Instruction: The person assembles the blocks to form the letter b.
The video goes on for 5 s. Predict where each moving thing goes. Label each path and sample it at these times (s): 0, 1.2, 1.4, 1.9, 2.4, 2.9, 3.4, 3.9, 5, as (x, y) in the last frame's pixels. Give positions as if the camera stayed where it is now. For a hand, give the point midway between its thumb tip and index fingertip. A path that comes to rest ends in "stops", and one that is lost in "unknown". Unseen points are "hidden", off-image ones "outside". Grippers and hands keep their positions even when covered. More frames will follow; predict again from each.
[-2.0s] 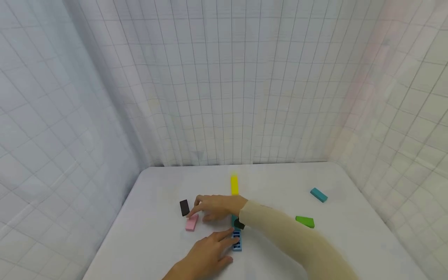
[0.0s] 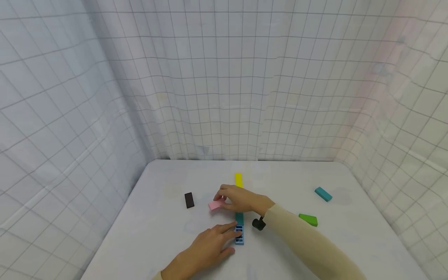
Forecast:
pink block: (216, 205) (244, 195) (250, 195) (262, 197) (269, 200) (270, 202) (268, 202) (267, 201) hidden
right hand: (210, 205) (238, 196) (244, 197) (255, 198) (262, 201) (263, 203) (262, 204) (261, 203) (231, 192)

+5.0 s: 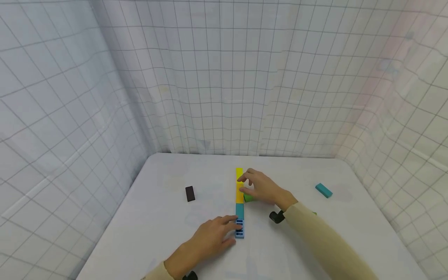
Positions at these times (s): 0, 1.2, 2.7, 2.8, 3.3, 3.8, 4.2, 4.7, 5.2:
black block: (190, 194) (190, 194) (206, 197) (207, 197) (212, 193) (223, 190) (236, 189) (253, 190) (265, 197)
right hand: (232, 187) (196, 194) (196, 199) (197, 199) (203, 198) (212, 196) (224, 193) (241, 195) (254, 200)

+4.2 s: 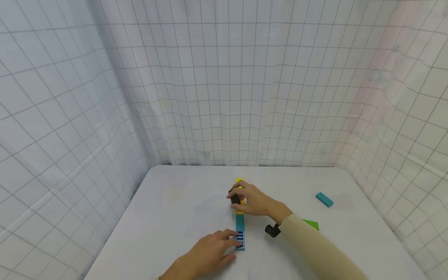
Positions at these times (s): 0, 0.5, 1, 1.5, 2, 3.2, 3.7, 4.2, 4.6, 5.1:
black block: (234, 198) (252, 198) (264, 205) (272, 211) (277, 217) (281, 224) stops
right hand: (223, 202) (240, 203) (254, 209) (262, 215) (267, 220) (272, 228) stops

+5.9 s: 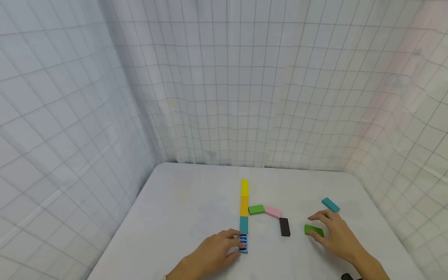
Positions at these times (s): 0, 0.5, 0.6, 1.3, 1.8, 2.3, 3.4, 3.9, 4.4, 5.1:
green block: (314, 231) (314, 231) (314, 231) (310, 228) (305, 228) (299, 230) (282, 246) (281, 244) stops
right hand: (301, 228) (307, 234) (306, 233) (300, 229) (296, 228) (289, 231) (273, 246) stops

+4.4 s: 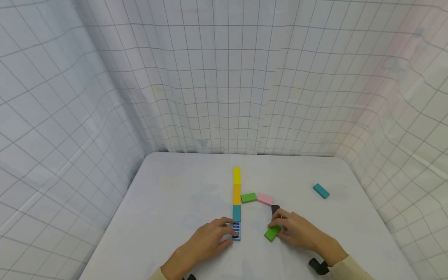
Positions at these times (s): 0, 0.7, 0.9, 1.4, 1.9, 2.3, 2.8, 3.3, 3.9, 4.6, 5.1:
teal block: (321, 191) (321, 191) (321, 191) (321, 191) (321, 191) (320, 193) (321, 191) (320, 193) (316, 194) (297, 198) (285, 202)
right hand: (265, 231) (265, 231) (265, 231) (275, 217) (292, 198) (305, 192) (311, 190) (312, 193) (309, 195) (291, 198) (279, 202)

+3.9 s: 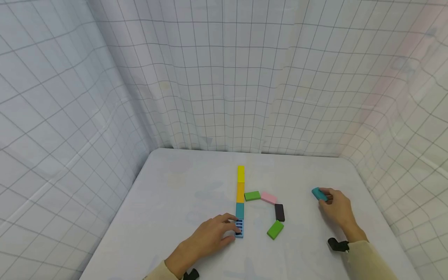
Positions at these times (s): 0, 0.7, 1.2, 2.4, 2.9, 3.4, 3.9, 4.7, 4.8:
teal block: (320, 194) (301, 197) (289, 201) (267, 219) (259, 230) (258, 235) (256, 236) stops
right hand: (313, 195) (295, 197) (283, 202) (259, 220) (252, 229) (250, 233) (249, 236) (260, 229) (264, 229)

